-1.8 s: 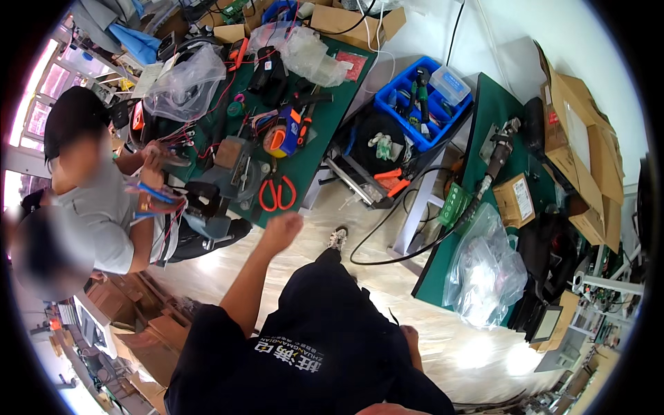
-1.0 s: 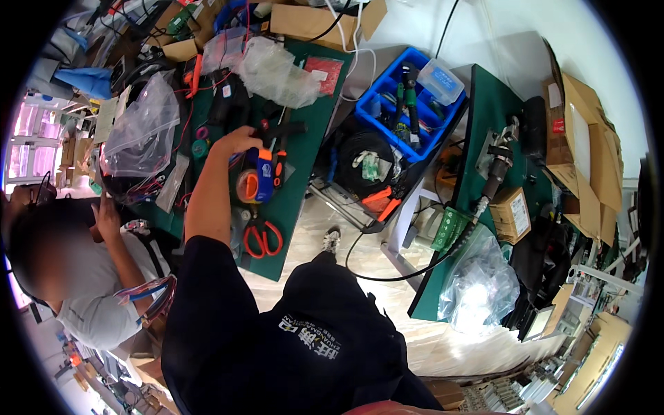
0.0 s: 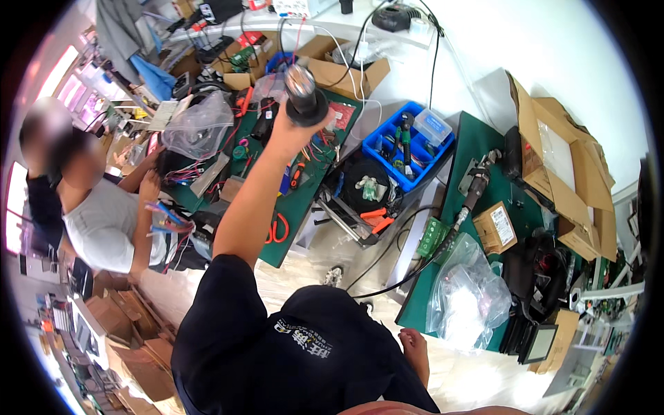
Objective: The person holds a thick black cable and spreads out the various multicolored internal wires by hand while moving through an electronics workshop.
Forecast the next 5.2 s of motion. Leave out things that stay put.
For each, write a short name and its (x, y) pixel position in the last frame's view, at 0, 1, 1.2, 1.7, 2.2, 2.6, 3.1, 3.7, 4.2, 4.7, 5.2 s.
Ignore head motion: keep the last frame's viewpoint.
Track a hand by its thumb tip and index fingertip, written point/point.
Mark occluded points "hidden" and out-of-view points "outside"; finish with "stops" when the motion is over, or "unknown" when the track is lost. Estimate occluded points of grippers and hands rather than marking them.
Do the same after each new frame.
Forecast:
thick black cable with multicolored wires: (306, 108) (183, 323) (166, 341) (145, 374) (164, 381) (170, 389) (164, 389) (166, 385) (164, 403) (181, 382) (174, 394)
left hand: (332, 116)/(322, 107) (192, 321)/(212, 311) (172, 347)/(182, 335) (140, 369)/(159, 346) (181, 403)/(178, 375) outside/(155, 363) (162, 406)/(166, 376) (173, 405)/(160, 382) (145, 390)/(165, 376) (177, 380)/(181, 352) (162, 404)/(161, 355)
right hand: (403, 335)/(402, 333) (302, 333)/(293, 308) (212, 365)/(202, 336) (186, 405)/(177, 393) (192, 398)/(192, 388) (200, 392)/(204, 388) (198, 397)/(202, 394) (198, 384)/(196, 373) outside/(198, 413) (205, 393)/(204, 388) (204, 403)/(204, 397)

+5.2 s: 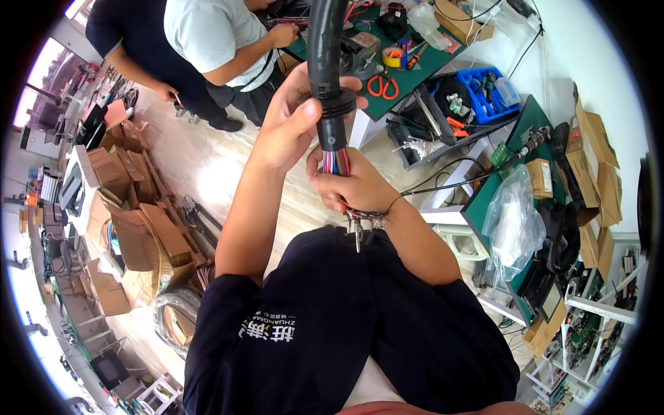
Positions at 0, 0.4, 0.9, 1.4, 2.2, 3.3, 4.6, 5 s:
thick black cable with multicolored wires: (330, 109) (322, 102) (313, 114) (276, 96) (297, 99) (294, 126) (300, 144) (301, 134)
left hand: (315, 102)/(335, 61) (282, 115)/(347, 76) (275, 132)/(330, 81) (263, 116)/(285, 63) (325, 123)/(285, 65) (246, 93)/(269, 72) (242, 117)/(284, 117) (250, 103)/(284, 99)
right hand: (312, 182)/(313, 176) (311, 193)/(307, 187) (307, 200)/(306, 197) (296, 182)/(302, 170) (306, 151)/(309, 129) (310, 170)/(316, 158) (333, 168)/(333, 159) (314, 184)/(320, 172)

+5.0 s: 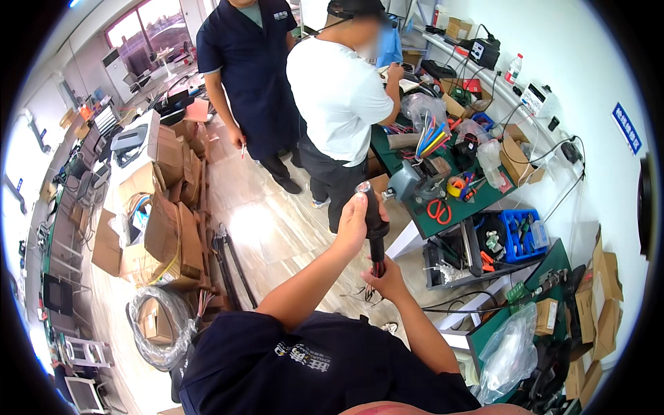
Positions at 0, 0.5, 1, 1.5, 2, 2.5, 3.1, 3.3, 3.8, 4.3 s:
thick black cable with multicolored wires: (376, 230) (382, 236) (389, 230) (466, 251) (508, 265) (489, 264) (447, 277) (427, 283) (441, 301) (436, 272)
left hand: (357, 192)/(378, 199) (364, 194)/(385, 204) (381, 185)/(396, 196) (327, 260)/(332, 264) (272, 310)/(270, 311) (291, 292)/(292, 294) (355, 271)/(358, 261) (415, 280)/(428, 246) (440, 308)/(449, 287) (413, 254)/(411, 237)
right hand: (363, 274)/(371, 266) (380, 270)/(385, 263) (371, 279)/(373, 270) (454, 269)/(453, 263) (467, 272)/(469, 279) (444, 281)/(449, 282) (418, 295)/(420, 298) (408, 300)/(411, 300) (410, 302)/(416, 294) (433, 303)/(443, 289)

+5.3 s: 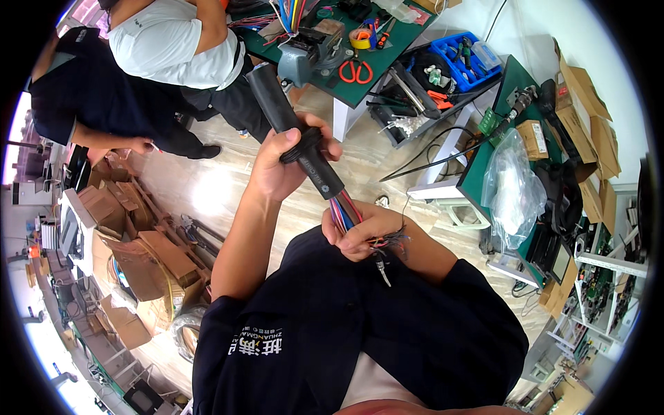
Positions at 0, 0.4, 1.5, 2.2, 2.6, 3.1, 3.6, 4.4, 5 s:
thick black cable with multicolored wires: (304, 148) (324, 158) (349, 144) (384, 156) (381, 155) (383, 166) (373, 161) (330, 128) (341, 133)
left hand: (288, 131)/(316, 119) (309, 153)/(342, 126) (366, 141)/(367, 120) (355, 135)/(377, 114) (350, 138)/(385, 118) (358, 152)/(382, 123) (345, 147)/(364, 123) (288, 108)/(331, 94) (293, 114)/(334, 103)
right hand: (342, 245)/(337, 241) (355, 250)/(346, 247) (351, 217)/(348, 209) (417, 239)/(403, 249) (427, 235)/(416, 256) (431, 223)/(414, 262) (427, 209)/(405, 245) (366, 205)/(346, 205) (343, 205)/(337, 185)

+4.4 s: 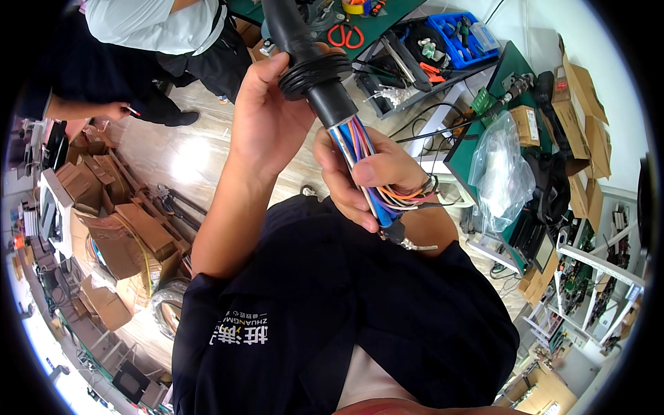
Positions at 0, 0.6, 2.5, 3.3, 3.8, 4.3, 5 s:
thick black cable with multicolored wires: (317, 79) (330, 87) (345, 101) (299, 110) (233, 98) (269, 106) (314, 106)
left hand: (269, 56)/(321, 44) (274, 62)/(324, 53) (318, 103)/(317, 68) (309, 134)/(300, 78) (192, 109)/(239, 74) (225, 105)/(277, 93) (275, 95)/(363, 126)
right hand: (357, 172)/(331, 171) (328, 171)/(321, 148) (348, 136)/(358, 111) (351, 145)/(355, 108) (362, 251)/(360, 225) (329, 148)/(331, 117) (318, 130)/(322, 111)

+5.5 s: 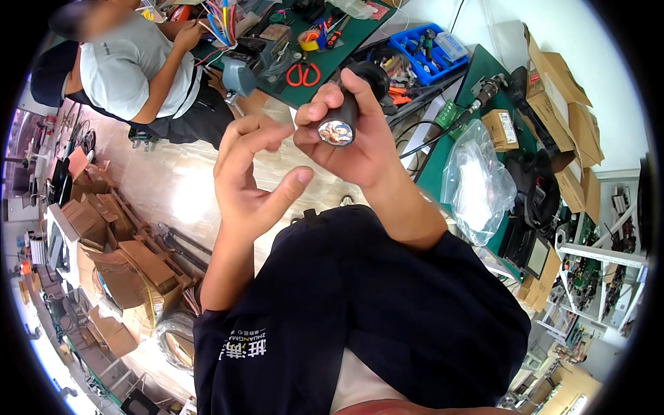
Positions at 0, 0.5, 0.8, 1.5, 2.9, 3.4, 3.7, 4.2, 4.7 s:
thick black cable with multicolored wires: (363, 85) (427, 88) (434, 86) (422, 86) (378, 90) (367, 104) (363, 106) (357, 110) (355, 113)
left hand: (309, 170)/(288, 130) (416, 142)/(402, 105) (429, 134)/(418, 102) (424, 134)/(400, 104) (402, 112)/(348, 69) (365, 88)/(329, 65) (353, 77)/(328, 66) (346, 80)/(325, 81) (349, 89)/(328, 84)
right hand: (348, 70)/(343, 99) (416, 76)/(418, 88) (425, 75)/(430, 86) (411, 77)/(415, 90) (371, 142)/(370, 146) (360, 154)/(363, 150) (357, 154)/(358, 151) (348, 147)/(346, 137) (345, 151)/(341, 141)

